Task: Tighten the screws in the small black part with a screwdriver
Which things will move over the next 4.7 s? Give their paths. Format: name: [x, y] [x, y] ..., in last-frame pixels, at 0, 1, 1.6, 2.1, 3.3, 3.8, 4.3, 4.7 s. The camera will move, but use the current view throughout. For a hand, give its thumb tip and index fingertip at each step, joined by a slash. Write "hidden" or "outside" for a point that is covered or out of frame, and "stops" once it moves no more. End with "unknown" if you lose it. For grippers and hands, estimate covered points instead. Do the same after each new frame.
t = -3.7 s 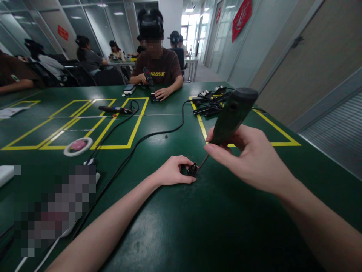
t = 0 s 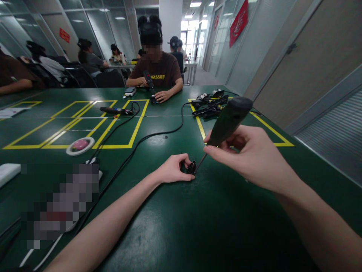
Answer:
dark green-handled screwdriver: [221, 131] [227, 131] [228, 130] [234, 134] [223, 128] [217, 127] [214, 127] [215, 130]
right hand: [204, 148]/[206, 148] [207, 142]/[211, 142] [205, 140]/[212, 144] [203, 139]/[214, 149] [205, 142]/[206, 144] [206, 145]/[205, 144] [202, 141]/[201, 146] [198, 147]/[214, 150]

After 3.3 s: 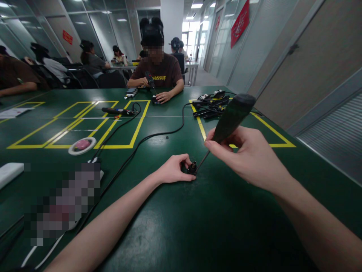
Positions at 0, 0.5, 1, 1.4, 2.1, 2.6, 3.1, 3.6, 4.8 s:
dark green-handled screwdriver: [223, 129] [218, 128] [214, 128] [215, 131] [216, 131] [213, 129] [209, 128] [210, 128] [213, 134]
right hand: [206, 143]/[206, 145] [206, 145]/[206, 145] [202, 142]/[201, 146] [198, 147]/[215, 151] [200, 146]/[213, 157] [198, 149]/[211, 156] [195, 149]/[213, 159] [198, 150]/[207, 159] [200, 155]/[207, 163]

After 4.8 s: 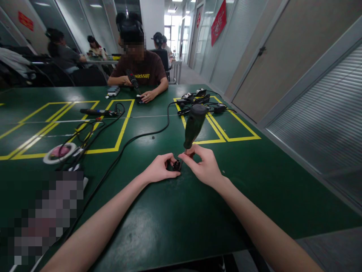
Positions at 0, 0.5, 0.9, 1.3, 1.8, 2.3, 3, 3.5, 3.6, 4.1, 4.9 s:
right hand: [180, 154]/[186, 161] [181, 154]/[184, 160] [183, 154]/[186, 161] [182, 156]/[182, 161] [184, 155]/[180, 160] [184, 156]/[183, 156] [181, 156]/[186, 156] [182, 155]/[184, 156] stops

